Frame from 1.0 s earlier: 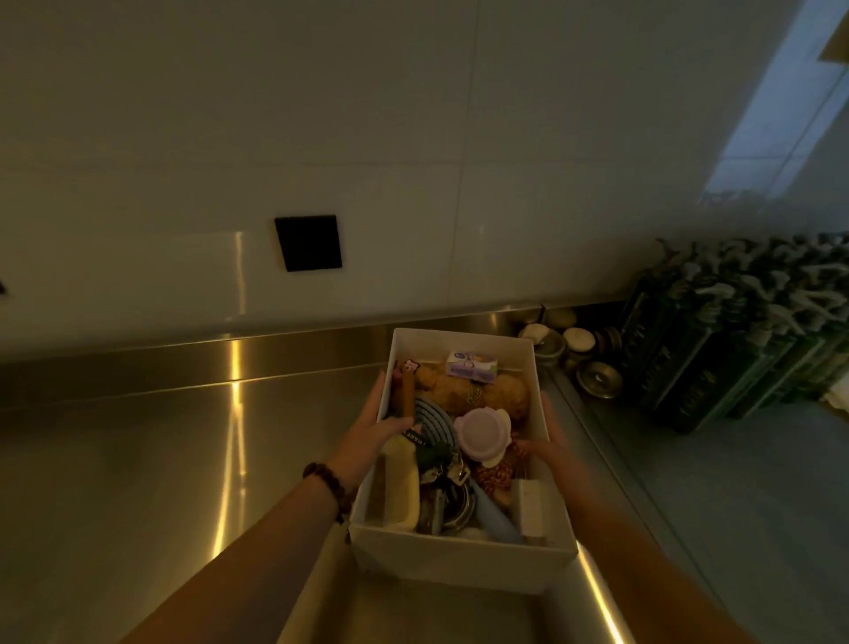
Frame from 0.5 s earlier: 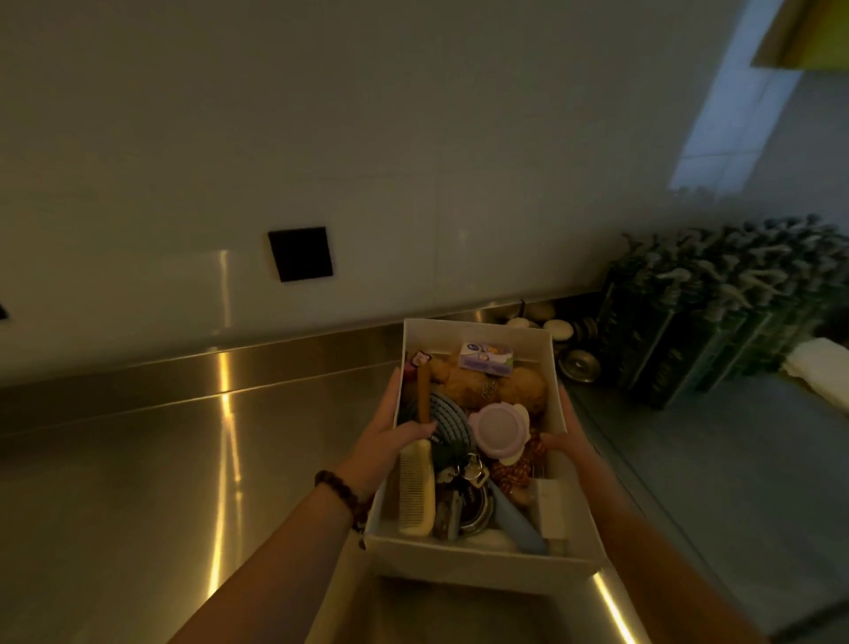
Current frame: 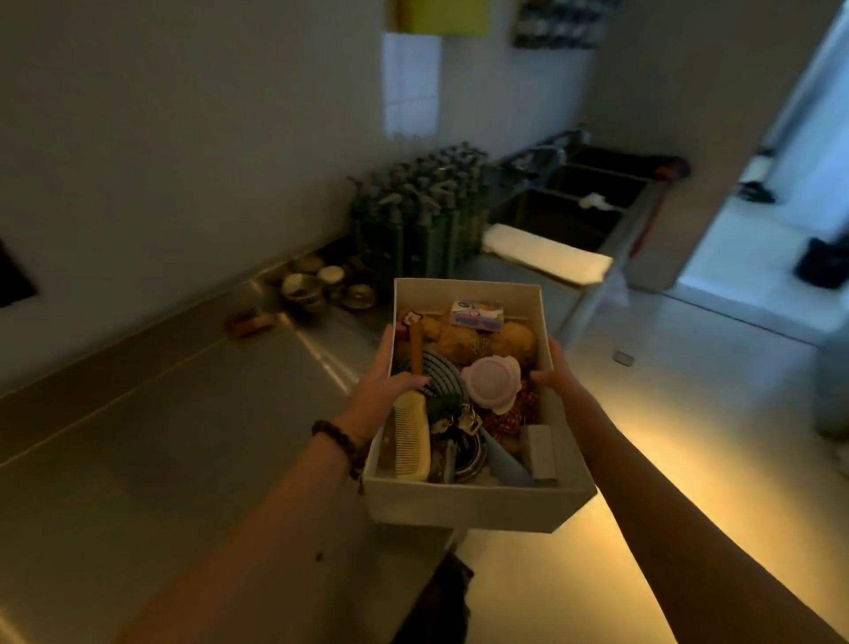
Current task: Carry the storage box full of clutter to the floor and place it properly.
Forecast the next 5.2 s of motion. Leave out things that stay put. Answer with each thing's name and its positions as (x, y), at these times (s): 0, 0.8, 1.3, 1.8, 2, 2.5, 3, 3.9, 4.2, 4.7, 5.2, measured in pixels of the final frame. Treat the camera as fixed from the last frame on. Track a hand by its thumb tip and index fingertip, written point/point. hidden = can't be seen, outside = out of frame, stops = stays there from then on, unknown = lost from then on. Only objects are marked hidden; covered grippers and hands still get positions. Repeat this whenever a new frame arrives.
white storage box full of clutter: (474, 393) outside outside outside outside outside outside outside outside outside outside
left hand: (432, 376)/(410, 318) outside outside outside outside outside outside outside outside outside outside
right hand: (532, 390)/(527, 325) outside outside outside outside outside outside outside outside outside outside

